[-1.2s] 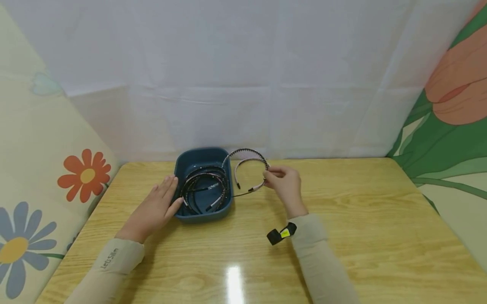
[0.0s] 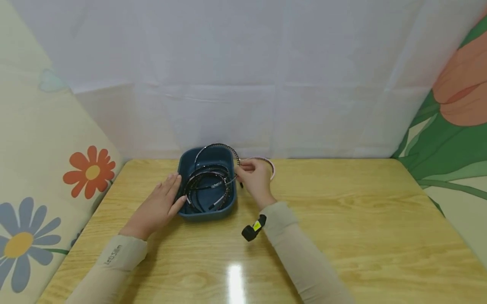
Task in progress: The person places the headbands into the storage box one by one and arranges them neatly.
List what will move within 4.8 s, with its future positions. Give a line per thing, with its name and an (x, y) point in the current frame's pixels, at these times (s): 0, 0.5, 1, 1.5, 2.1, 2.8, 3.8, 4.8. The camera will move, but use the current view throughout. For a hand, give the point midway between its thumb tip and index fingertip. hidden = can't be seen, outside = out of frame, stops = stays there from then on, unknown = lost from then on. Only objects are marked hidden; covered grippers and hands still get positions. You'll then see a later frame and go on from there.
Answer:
black headband: (217, 165) (210, 167) (208, 174) (206, 182) (206, 183) hidden hidden hidden
right hand: (222, 165) (213, 165) (211, 165) (214, 167) (234, 167) (255, 172) (257, 177) (256, 179)

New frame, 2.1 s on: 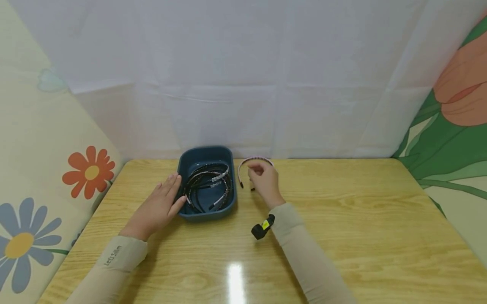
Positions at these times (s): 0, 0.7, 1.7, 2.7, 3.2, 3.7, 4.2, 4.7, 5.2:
pink headband: (256, 172) (256, 173) (257, 174) (256, 177) (256, 179) (256, 179) (257, 179) (256, 188) (254, 197)
right hand: (234, 167) (255, 172) (256, 177) (256, 179) (256, 178) (258, 178) (259, 179) (258, 182) (255, 189)

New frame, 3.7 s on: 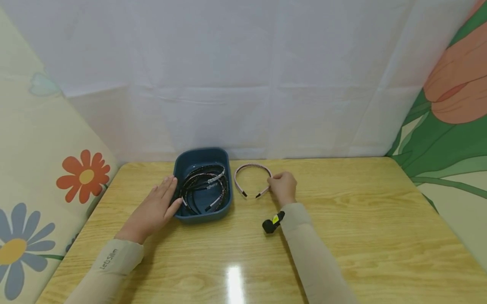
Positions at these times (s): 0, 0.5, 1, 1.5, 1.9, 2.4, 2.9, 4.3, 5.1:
pink headband: (253, 180) (254, 179) (252, 188) (250, 197) (254, 188) (258, 174) (248, 166) (211, 177) (205, 187)
right hand: (254, 179) (255, 180) (255, 183) (252, 189) (257, 182) (262, 171) (253, 166) (215, 178) (206, 183)

